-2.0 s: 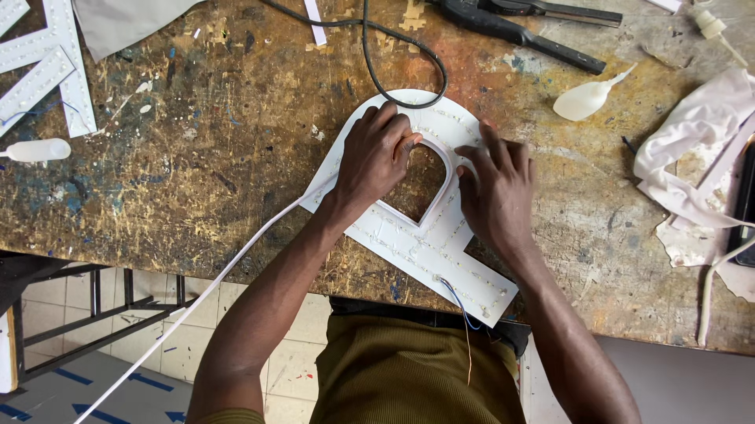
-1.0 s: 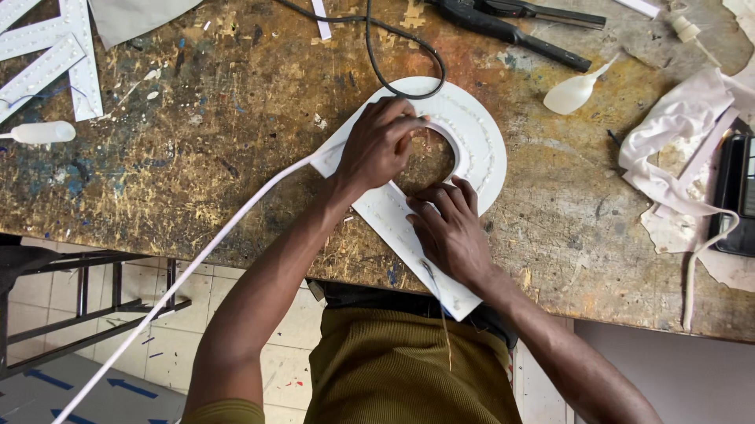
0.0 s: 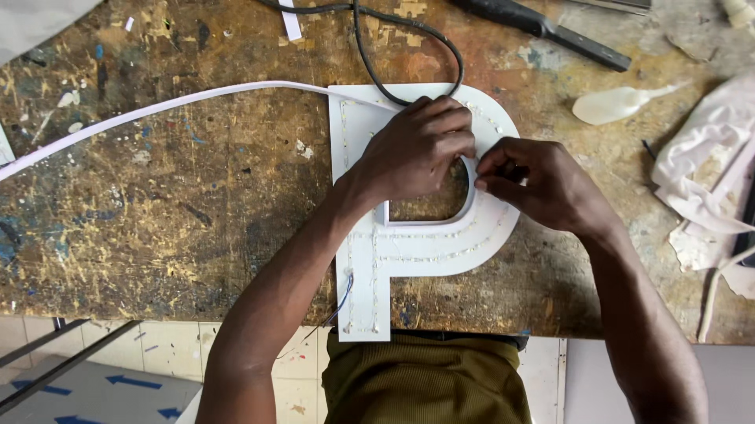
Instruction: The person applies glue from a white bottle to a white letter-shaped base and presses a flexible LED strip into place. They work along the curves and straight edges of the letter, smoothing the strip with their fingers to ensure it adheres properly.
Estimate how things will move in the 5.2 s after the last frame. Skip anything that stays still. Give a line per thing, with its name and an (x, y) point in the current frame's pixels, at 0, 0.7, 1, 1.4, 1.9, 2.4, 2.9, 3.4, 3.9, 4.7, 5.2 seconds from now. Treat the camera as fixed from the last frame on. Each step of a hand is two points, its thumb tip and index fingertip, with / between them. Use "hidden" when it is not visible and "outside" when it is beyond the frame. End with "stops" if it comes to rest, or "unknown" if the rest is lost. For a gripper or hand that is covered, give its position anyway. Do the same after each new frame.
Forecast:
long flexible white strip: (260, 85) (277, 83) (273, 84) (275, 82) (270, 85) (272, 90) (270, 84) (278, 72) (269, 118) stops
left hand: (461, 142)/(463, 157) (450, 145)/(454, 149) (451, 147)/(457, 150) (458, 152)/(450, 161) (460, 159)/(457, 156) (455, 160)/(449, 158) (438, 147)/(452, 142) (449, 145)/(448, 152) (428, 148)/(445, 160) (440, 150)/(442, 158) (442, 148)/(449, 155)
right hand: (479, 186)/(480, 173) (483, 194)/(476, 189) (486, 190)/(476, 188) (485, 192)/(474, 188) (470, 203)/(482, 198) (470, 199)/(488, 197) (465, 198)/(482, 196) (474, 191)/(477, 188) (477, 191)/(478, 188) (475, 189)/(473, 179) (472, 191)/(476, 181)

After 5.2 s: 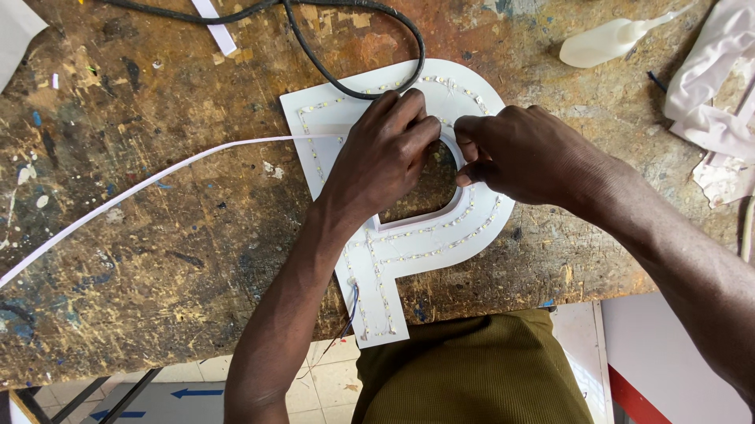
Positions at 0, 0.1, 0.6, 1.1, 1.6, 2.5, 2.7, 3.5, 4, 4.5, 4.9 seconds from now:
long flexible white strip: (229, 145) (232, 147) (231, 152) (232, 149) (233, 140) (263, 110) (266, 104) (269, 102) (267, 103) (258, 115) (241, 140)
white glue bottle with nozzle: (602, 44) (602, 44) (602, 44) (602, 44) (605, 44) (549, 100) (547, 101) (543, 95) (554, 101) (568, 87) (594, 49)
left hand: (426, 133)/(435, 140) (427, 135)/(434, 141) (463, 185)/(437, 138) (479, 178)/(436, 136) stops
right hand: (469, 172)/(471, 159) (471, 172)/(470, 159) (465, 177)/(488, 159) (472, 171)/(491, 150) (559, 74)/(607, 16) (535, 107)/(539, 94) (530, 109)/(530, 97) (524, 110)/(524, 92) (538, 118)/(535, 105) (557, 114)/(548, 96) (573, 73)/(607, 27)

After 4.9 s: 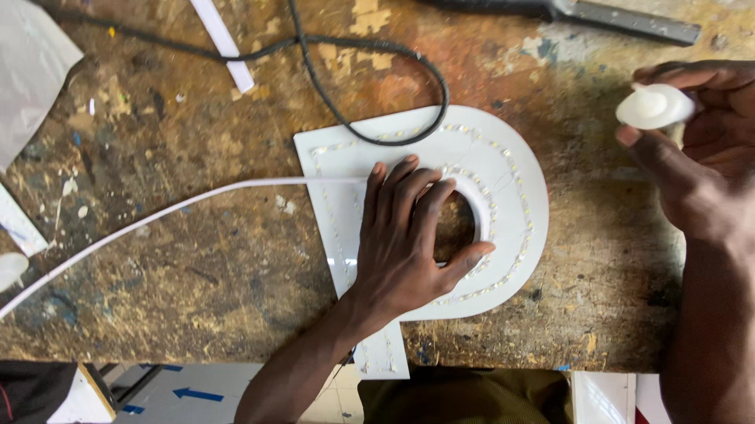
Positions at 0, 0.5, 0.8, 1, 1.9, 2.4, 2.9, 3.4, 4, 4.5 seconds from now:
long flexible white strip: (245, 184) (243, 187) (245, 185) (247, 181) (246, 179) (241, 189) (253, 213) (254, 210) (253, 205) (251, 201)
left hand: (490, 245)/(452, 187) (492, 249)/(453, 186) (491, 247)/(452, 183) (490, 243)/(451, 181) (471, 225)/(452, 179) (395, 185)/(419, 179) (391, 183)/(419, 183) (399, 182)/(418, 185) (393, 189)/(418, 183) (397, 181)/(421, 177)
right hand: (623, 131)/(675, 83) (739, 127)/(743, 107) (498, 212)/(499, 200) (489, 223)/(489, 211) (494, 224)/(492, 220) (491, 225)/(488, 218) (486, 224)/(474, 194) stops

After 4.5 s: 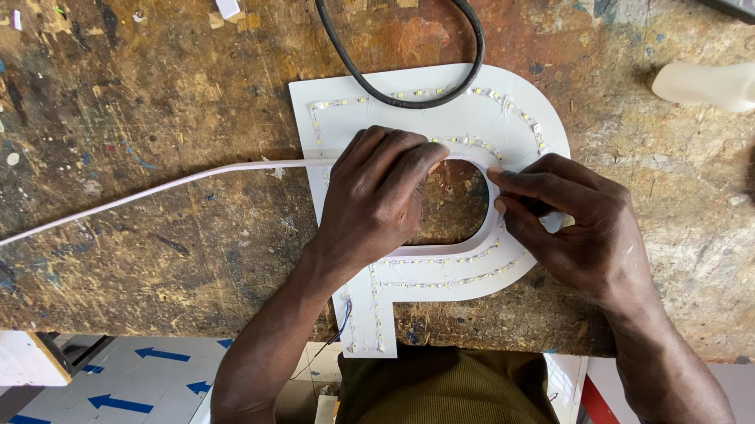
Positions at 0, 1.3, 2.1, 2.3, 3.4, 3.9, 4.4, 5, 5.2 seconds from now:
long flexible white strip: (231, 167) (231, 171) (229, 175) (229, 178) (235, 195) (226, 185) (228, 175) stops
white cloth rag with straps: outside outside outside outside outside outside (745, 247) (732, 248) (725, 259)
left hand: (409, 155)/(439, 153) (408, 178)/(426, 176) (497, 250)/(440, 163) (499, 246)/(441, 166) (481, 232)/(439, 165) (486, 243)/(440, 188) (475, 236)/(439, 201) (469, 228)/(441, 179) (479, 240)/(441, 176)
right hand: (500, 205)/(489, 178) (500, 205)/(493, 171) (498, 205)/(491, 176) (507, 195)/(494, 176) (748, 212)/outside (512, 241)/(504, 227) (497, 236)/(478, 169) (468, 232)/(476, 160) (485, 242)/(487, 194)

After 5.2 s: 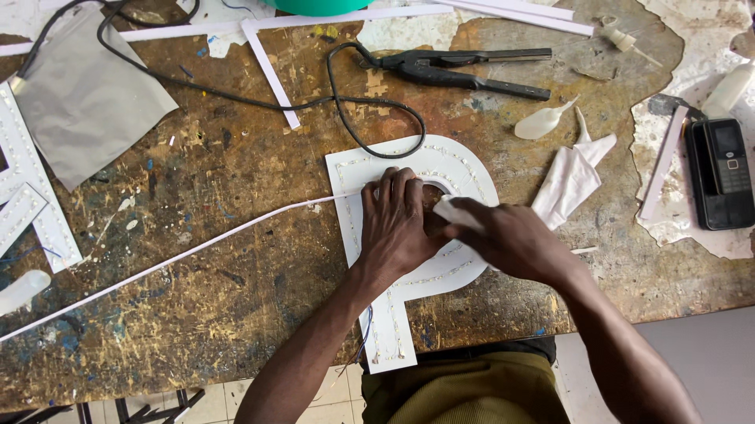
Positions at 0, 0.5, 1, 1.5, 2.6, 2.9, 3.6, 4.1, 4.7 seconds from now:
white cloth rag with straps: (569, 183) (591, 190) stops
left hand: (453, 231)/(419, 191) (431, 198)/(417, 189) (409, 188)/(417, 187) (407, 190)/(418, 187) (397, 190)/(404, 194) (407, 187)/(404, 193) (420, 179)/(407, 190) (415, 181)/(407, 189) (399, 193)/(406, 194)
right hand: (456, 227)/(451, 205) (557, 176)/(557, 171) (449, 186)/(449, 184) (446, 189)/(448, 186) (446, 187)/(443, 182) stops

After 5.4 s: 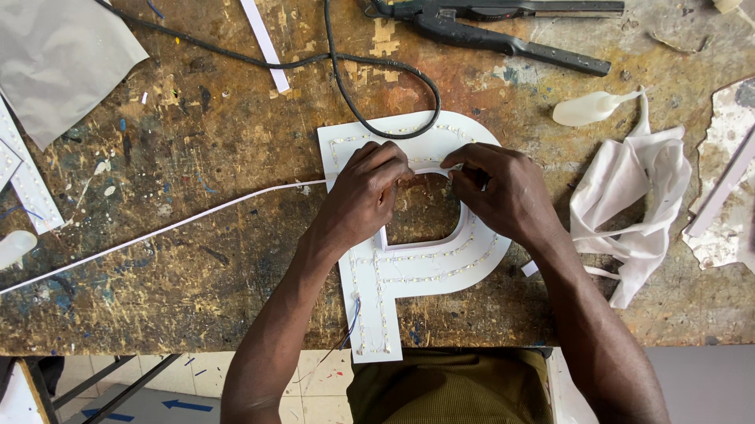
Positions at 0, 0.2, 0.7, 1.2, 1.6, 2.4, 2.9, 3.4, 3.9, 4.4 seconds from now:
long flexible white strip: (271, 188) (271, 188) (274, 188) (274, 183) (271, 153) (277, 152) (282, 150) (276, 164) (269, 183) (271, 195)
white glue bottle with nozzle: (586, 110) (586, 110) (586, 112) (491, 112) (503, 127) (493, 134) (508, 133) (519, 123) (515, 93) (556, 119)
left hand: (391, 176)/(406, 185) (395, 176)/(407, 184) (399, 179)/(409, 179) (405, 182)/(411, 176) (406, 157)/(408, 161) (411, 167)/(411, 166) (414, 171)/(413, 164) (406, 171)/(408, 171) (391, 175)/(404, 178) (391, 187)/(409, 179)
right hand: (456, 178)/(447, 168) (464, 170)/(455, 153) (558, 126)/(580, 90) (470, 123)/(482, 80) (485, 121)/(495, 113) (473, 131)/(479, 123) (486, 128)/(496, 119) (504, 117)/(512, 106) (498, 84)/(505, 92) (540, 141)/(547, 102)

